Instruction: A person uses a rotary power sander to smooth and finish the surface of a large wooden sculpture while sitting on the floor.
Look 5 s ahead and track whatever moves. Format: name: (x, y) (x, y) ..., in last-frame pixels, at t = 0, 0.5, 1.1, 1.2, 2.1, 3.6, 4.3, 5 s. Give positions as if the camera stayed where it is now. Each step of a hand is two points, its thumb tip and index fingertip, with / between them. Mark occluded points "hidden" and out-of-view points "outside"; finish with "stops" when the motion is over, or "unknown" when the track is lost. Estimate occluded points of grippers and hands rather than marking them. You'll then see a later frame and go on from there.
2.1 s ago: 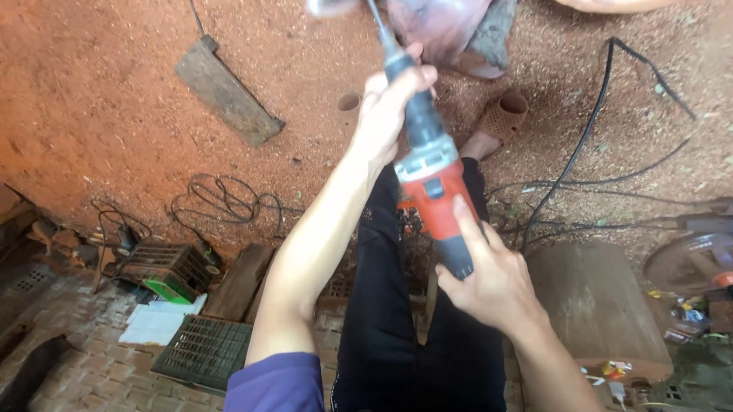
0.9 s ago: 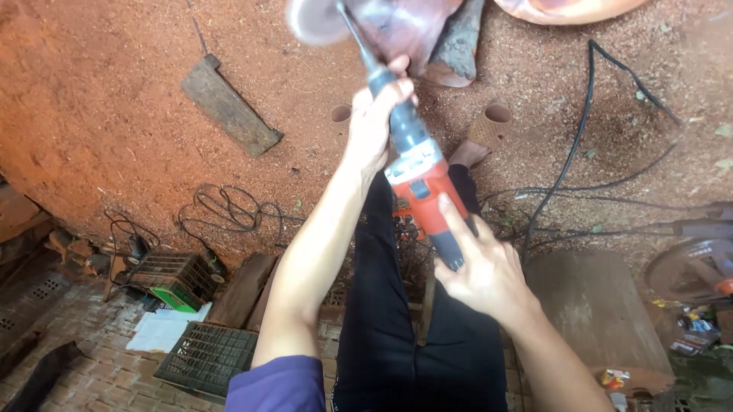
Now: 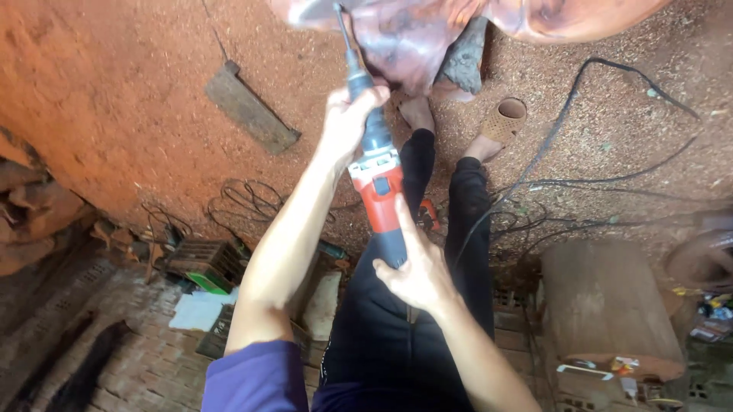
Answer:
red and black rotary sander: (374, 167) (375, 159) (398, 139) (393, 141) (454, 122) (487, 77) (489, 71) (462, 108)
left hand: (387, 93)/(383, 93) (394, 90)/(394, 80) (419, 64)/(417, 73) (410, 67)/(408, 76) (470, 42)/(462, 61) (471, 4)/(475, 19) outside/(473, 15) (456, 30)/(454, 48)
right hand: (373, 267)/(397, 195) (366, 258)/(393, 192) (385, 244)/(419, 177) (385, 243)/(412, 177) (456, 227)/(479, 151) (537, 188)/(528, 104) (545, 178)/(532, 96) (495, 218)/(496, 141)

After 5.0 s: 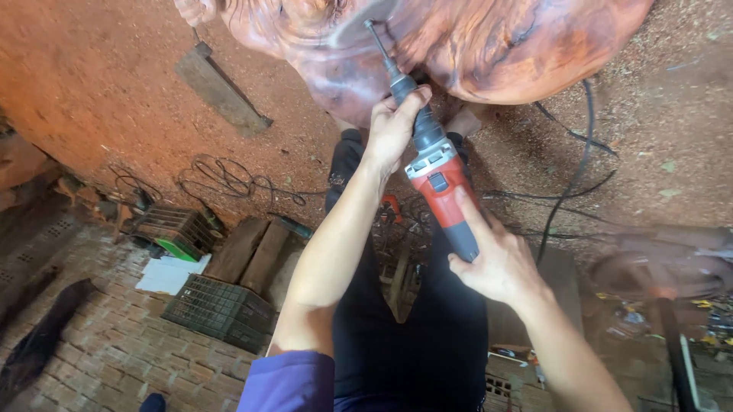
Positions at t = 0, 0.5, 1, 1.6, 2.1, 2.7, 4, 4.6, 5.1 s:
red and black rotary sander: (431, 160) (413, 170) (380, 177) (382, 176) (466, 160) (538, 91) (514, 34) (523, 25) (579, 37)
left hand: (429, 89)/(427, 101) (428, 104)/(425, 117) (402, 108)/(399, 112) (401, 111)/(398, 122) (474, 86)/(469, 103) (511, 20)/(512, 42) outside outside (578, 208)/(629, 177)
right hand: (452, 262)/(459, 192) (413, 269)/(437, 203) (372, 274)/(402, 209) (370, 275)/(405, 211) (479, 274)/(500, 196) (608, 199)/(589, 112) (606, 136)/(572, 48) (608, 142)/(581, 38) (620, 200)/(643, 53)

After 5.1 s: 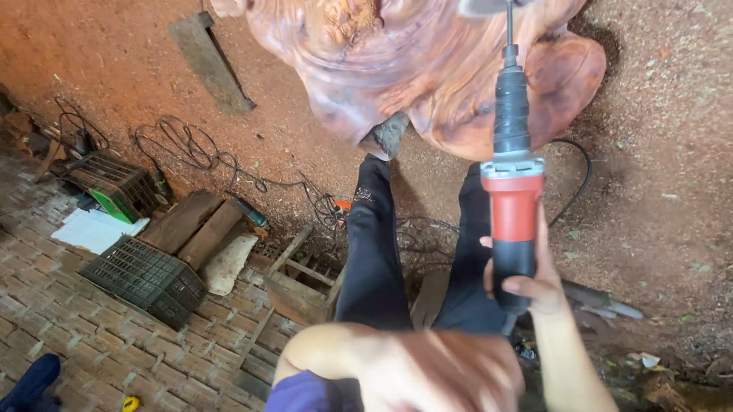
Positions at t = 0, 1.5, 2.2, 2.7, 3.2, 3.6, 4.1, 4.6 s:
red and black rotary sander: (512, 169) (263, 45) (280, 49) (303, 61) outside outside (327, 46) (330, 59)
left hand: (459, 313)/(488, 300) outside/(287, 0) outside/(310, 6) outside/(324, 17) outside outside (298, 16)/(324, 18) (290, 28)/(312, 25)
right hand: (502, 285)/(544, 194) (211, 143)/(275, 82) (239, 150)/(298, 89) (271, 159)/(327, 88) (358, 110)/outside (436, 79)/outside (386, 135)/(375, 48) (400, 138)/(379, 62)

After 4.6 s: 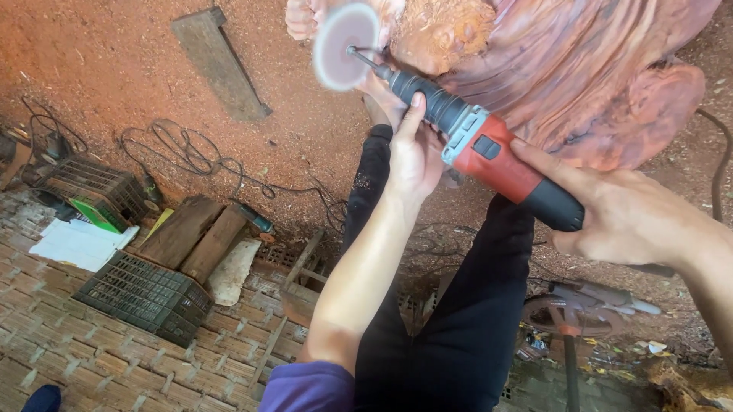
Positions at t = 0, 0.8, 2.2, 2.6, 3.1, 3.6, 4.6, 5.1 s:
red and black rotary sander: (464, 135) (384, 198) (371, 214) (353, 224) (350, 204) (319, 212) (238, 222) (232, 215)
left hand: (416, 99)/(430, 86) (360, 158)/(381, 153) (367, 173)/(372, 166) (341, 186)/(337, 152) (341, 162)/(344, 127) (295, 179)/(296, 124) (178, 200)/(202, 130) (168, 206)/(172, 113)
right hand: (569, 239)/(525, 140) (433, 290)/(418, 217) (390, 300)/(402, 237) (386, 288)/(386, 247) (383, 275)/(379, 233) (369, 268)/(352, 233) (295, 286)/(280, 252) (282, 266)/(281, 239)

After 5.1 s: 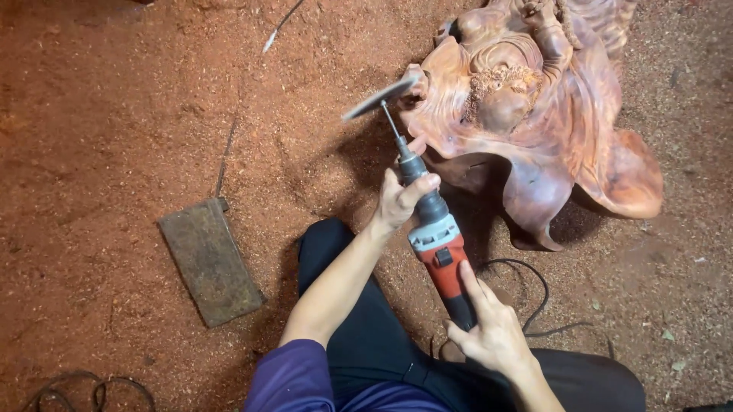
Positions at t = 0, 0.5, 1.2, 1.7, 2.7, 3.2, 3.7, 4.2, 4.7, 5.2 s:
red and black rotary sander: (433, 233) (424, 230) (410, 231) (418, 243) (399, 246) (409, 234) (411, 224) (414, 244) (444, 258) (461, 262)
left hand: (433, 183)/(424, 136) (424, 183)/(425, 138) (415, 178)/(424, 139) (418, 194)/(429, 138) (398, 194)/(409, 189) (412, 180)/(422, 133) (421, 160)/(421, 127) (424, 186)/(424, 142) (443, 206)/(446, 170) (439, 210)/(451, 192)
right hand: (455, 328)/(465, 263) (439, 321)/(453, 259) (417, 328)/(440, 262) (425, 339)/(447, 273) (417, 334)/(431, 274) (412, 331)/(438, 266) (409, 323)/(439, 254) (419, 345)/(445, 277) (455, 344)/(471, 288) (506, 359)/(497, 291)

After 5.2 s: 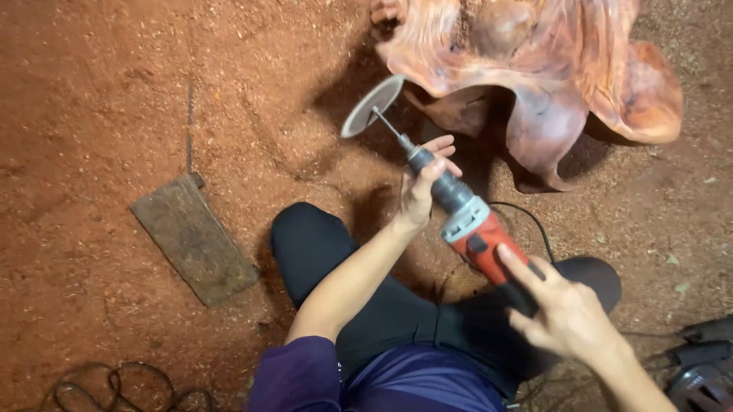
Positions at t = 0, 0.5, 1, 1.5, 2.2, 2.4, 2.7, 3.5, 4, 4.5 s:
red and black rotary sander: (465, 220) (486, 239) (517, 253) (519, 252) (512, 239) (509, 235) (519, 240) (493, 216) (486, 193) (485, 184)
left hand: (438, 165)/(449, 141) (469, 184)/(487, 184) (510, 194)/(522, 199) (512, 190)/(516, 173) (506, 180)/(510, 184) (505, 178)/(510, 183) (497, 175)/(504, 182) (539, 183)/(524, 166) (542, 156)/(516, 162) (510, 152)/(483, 176)
right hand: (517, 316)/(506, 248) (530, 337)/(526, 270) (549, 360)/(552, 290) (552, 361)/(554, 292) (541, 335)/(545, 270) (541, 331)/(542, 265) (542, 329)/(538, 260) (447, 330)/(498, 253) (404, 337)/(453, 258) (458, 310)/(491, 226)

